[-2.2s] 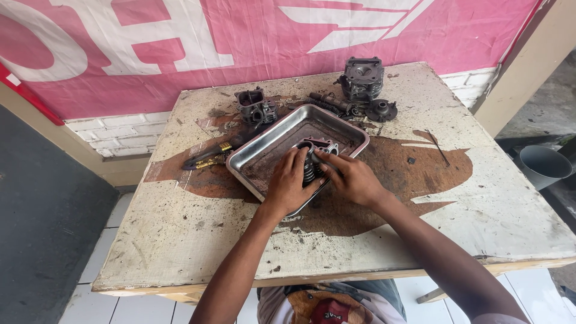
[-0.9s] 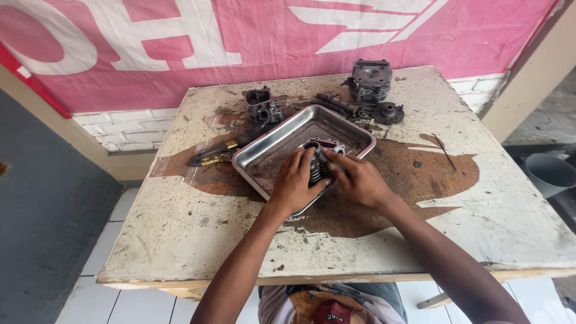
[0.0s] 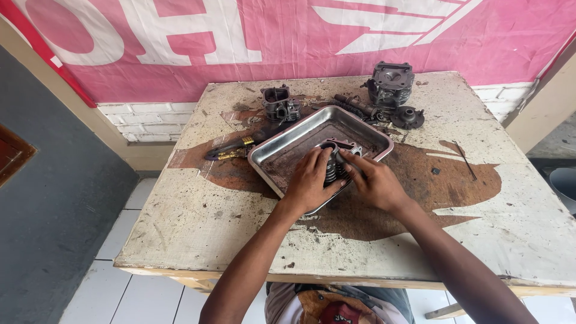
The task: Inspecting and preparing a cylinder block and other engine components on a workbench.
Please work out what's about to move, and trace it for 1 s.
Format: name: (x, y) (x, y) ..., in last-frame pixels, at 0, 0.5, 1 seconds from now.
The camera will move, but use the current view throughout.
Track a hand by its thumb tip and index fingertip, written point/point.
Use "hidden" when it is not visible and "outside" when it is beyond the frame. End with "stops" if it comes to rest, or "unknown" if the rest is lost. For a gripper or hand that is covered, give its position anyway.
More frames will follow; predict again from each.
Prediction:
right hand: (345, 169)/(339, 155) (351, 164)/(345, 149) (354, 163)/(348, 148)

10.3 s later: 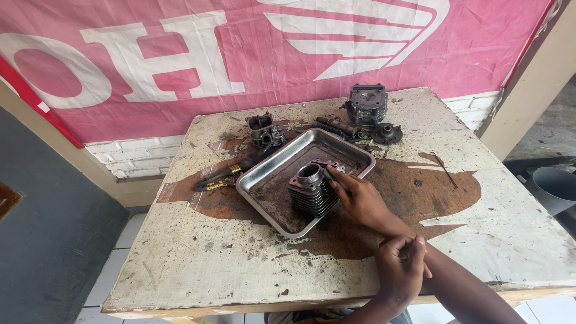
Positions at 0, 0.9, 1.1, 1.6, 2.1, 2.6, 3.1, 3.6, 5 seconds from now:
left hand: (421, 239)/(422, 261) (423, 241)/(428, 260) (423, 240)/(429, 258) (396, 234)/(398, 245) (327, 201)/(312, 170) (326, 192)/(312, 174) (326, 191)/(313, 174) (326, 194)/(317, 167) (326, 198)/(316, 166)

